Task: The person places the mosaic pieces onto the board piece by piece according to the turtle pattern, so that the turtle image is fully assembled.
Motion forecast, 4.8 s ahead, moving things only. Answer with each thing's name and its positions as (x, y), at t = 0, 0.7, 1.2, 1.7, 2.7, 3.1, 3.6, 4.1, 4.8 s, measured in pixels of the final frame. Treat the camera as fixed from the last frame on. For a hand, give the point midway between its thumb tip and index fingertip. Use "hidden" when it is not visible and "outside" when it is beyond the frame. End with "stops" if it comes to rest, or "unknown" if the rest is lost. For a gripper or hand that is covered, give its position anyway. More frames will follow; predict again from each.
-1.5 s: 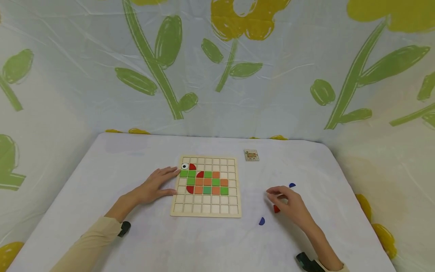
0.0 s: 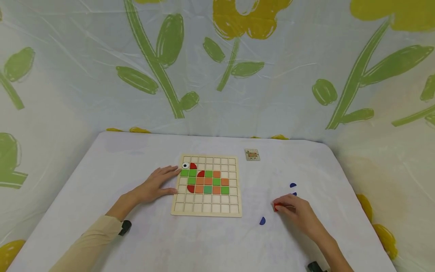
red quarter-circle mosaic piece: (276, 208) (268, 191) (254, 179) (240, 177) (224, 175) stops
right hand: (276, 208) (269, 191) (255, 179) (240, 174) (223, 173) (222, 174) (223, 175) (228, 177) (231, 180)

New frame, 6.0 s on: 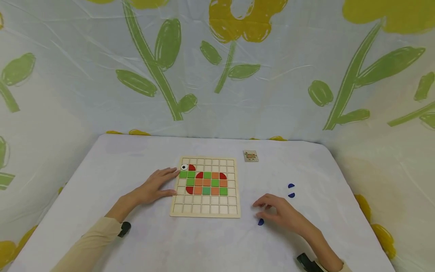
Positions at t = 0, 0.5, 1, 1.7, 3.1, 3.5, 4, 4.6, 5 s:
blue semicircle mosaic piece: (261, 222) (260, 223) (259, 222) (255, 212) (231, 184) stops
right hand: (256, 213) (262, 227) (260, 226) (256, 213) (233, 184) (231, 184) (232, 183) (247, 182) (261, 182)

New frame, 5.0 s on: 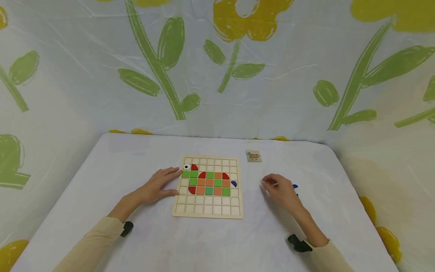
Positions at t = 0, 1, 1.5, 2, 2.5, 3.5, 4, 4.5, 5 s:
blue semicircle mosaic piece: (297, 196) (295, 195) (294, 195) (290, 193) (277, 188) (245, 186) (227, 191) (217, 196) (216, 200)
right hand: (265, 183) (295, 198) (297, 198) (293, 195) (280, 190) (247, 189) (229, 193) (219, 198) (216, 202)

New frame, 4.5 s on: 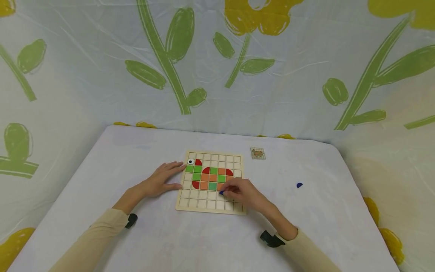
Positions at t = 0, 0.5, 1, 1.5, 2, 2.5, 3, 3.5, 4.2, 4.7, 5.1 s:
right hand: (223, 194) (220, 198) (220, 199) (222, 198) (240, 192) (259, 188) (279, 184) (297, 182) (300, 189) (300, 190) (295, 189)

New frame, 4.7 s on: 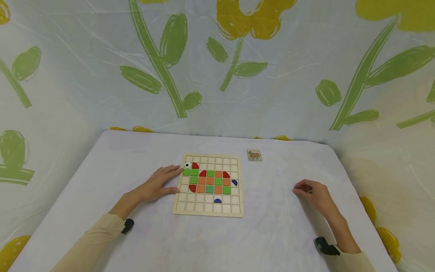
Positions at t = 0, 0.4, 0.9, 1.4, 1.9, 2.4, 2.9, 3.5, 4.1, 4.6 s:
blue semicircle mosaic piece: (295, 188) (290, 187) (277, 182) (260, 180) (240, 179) (224, 181) (208, 186) (198, 193) (198, 198) (198, 200)
right hand: (296, 191) (292, 190) (279, 185) (260, 183) (242, 181) (225, 183) (209, 187) (200, 194) (197, 200) (198, 201)

